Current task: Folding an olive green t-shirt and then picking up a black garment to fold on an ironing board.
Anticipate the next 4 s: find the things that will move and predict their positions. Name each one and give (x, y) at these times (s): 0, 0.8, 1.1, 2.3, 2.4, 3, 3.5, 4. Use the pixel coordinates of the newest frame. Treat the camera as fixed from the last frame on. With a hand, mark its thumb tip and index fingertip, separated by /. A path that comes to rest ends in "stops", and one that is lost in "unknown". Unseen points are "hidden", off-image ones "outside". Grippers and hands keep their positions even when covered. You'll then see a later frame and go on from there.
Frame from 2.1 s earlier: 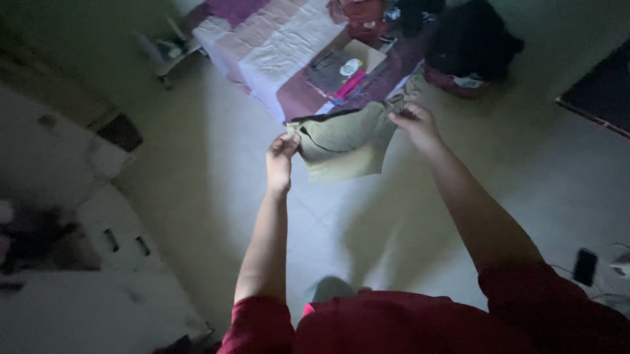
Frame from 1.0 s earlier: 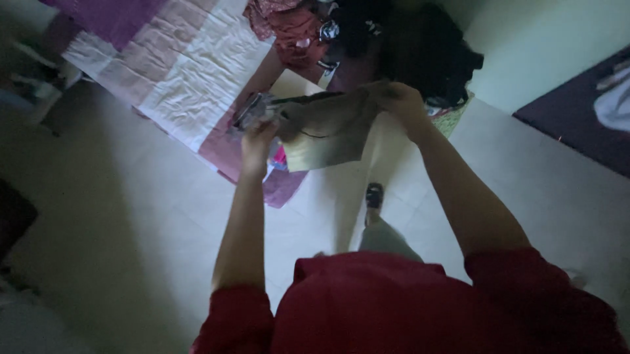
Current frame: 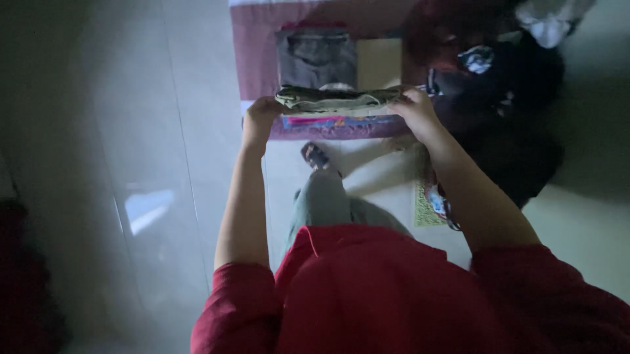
olive green t-shirt: (340, 101) (312, 55) stops
black garment: (471, 96) (471, 96) (471, 96) (480, 87) (480, 82) (482, 45) (432, 49) (420, 24)
left hand: (279, 112)/(282, 104) (288, 64)/(272, 55) (307, 113)/(291, 101) (339, 100)/(326, 84) (348, 95)/(338, 87) (400, 81)/(397, 95) (404, 23)/(399, 24) (417, 71)/(400, 65)
right hand: (386, 105)/(390, 99) (376, 48)/(381, 37) (404, 79)/(417, 71) (463, 92)/(473, 97) (466, 92)/(471, 95) (513, 64)/(527, 62) (461, 112)/(449, 93) (431, 47)/outside

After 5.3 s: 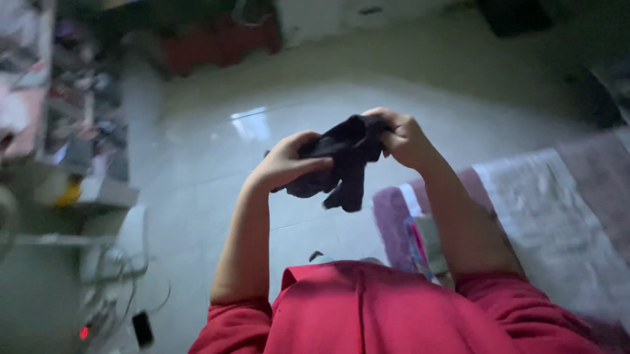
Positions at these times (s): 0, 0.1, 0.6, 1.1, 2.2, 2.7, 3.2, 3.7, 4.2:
black garment: (340, 159) (307, 158) (218, 145) (190, 59) outside outside outside outside outside
left hand: (327, 168)/(326, 143) (298, 163)/(301, 139) (194, 117)/(203, 116) (149, 14)/(156, 17) outside outside outside outside outside
right hand: (386, 139)/(362, 118) (350, 124)/(328, 109) (239, 105)/(228, 91) (217, 39)/(211, 26) outside outside outside outside outside

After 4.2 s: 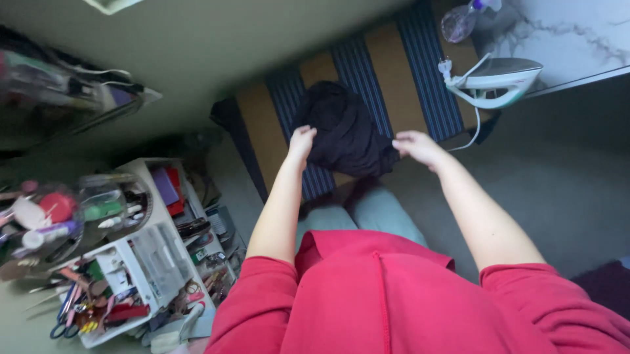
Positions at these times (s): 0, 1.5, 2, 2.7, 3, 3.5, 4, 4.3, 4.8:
black garment: (343, 133) (333, 138) (345, 140) (299, 116) (312, 144) (308, 137) (341, 110) (357, 106) (376, 106)
left hand: (316, 129)/(309, 127) (284, 173)/(272, 181) (309, 138)/(296, 136) (243, 152)/(242, 140) (273, 197)/(269, 202) (280, 161)/(262, 173) (310, 118)/(314, 122) (346, 99)/(349, 103) (339, 111)/(343, 99)
right hand: (393, 142)/(398, 135) (398, 155)/(407, 139) (417, 131)/(424, 127) (474, 101)/(476, 83) (408, 132)/(417, 126) (349, 124)/(354, 119) (361, 117)/(365, 100) (352, 131)/(355, 121) (383, 119)/(377, 106)

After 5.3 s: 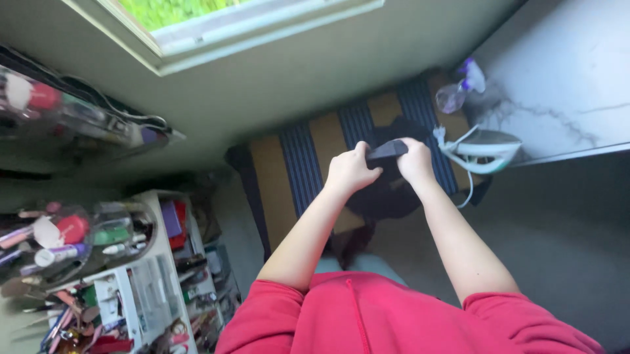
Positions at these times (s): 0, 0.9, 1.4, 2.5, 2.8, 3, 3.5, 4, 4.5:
black garment: (389, 175) (391, 154) (389, 147) (405, 146) (408, 144) (417, 143) (417, 148) (416, 154) (395, 144)
left hand: (377, 171)/(365, 153) (391, 130)/(396, 117) (365, 119)/(362, 107) (368, 116)/(375, 108) (391, 109)/(396, 99) (421, 126)/(429, 94) (396, 128)/(391, 113) (410, 130)/(415, 122) (415, 127)/(409, 115)
right hand: (404, 150)/(393, 141) (417, 129)/(415, 105) (410, 122)/(402, 107) (433, 110)/(422, 112) (413, 147)/(434, 105) (455, 114)/(455, 108) (443, 133)/(442, 114) (454, 130)/(447, 114) (417, 137)/(418, 131)

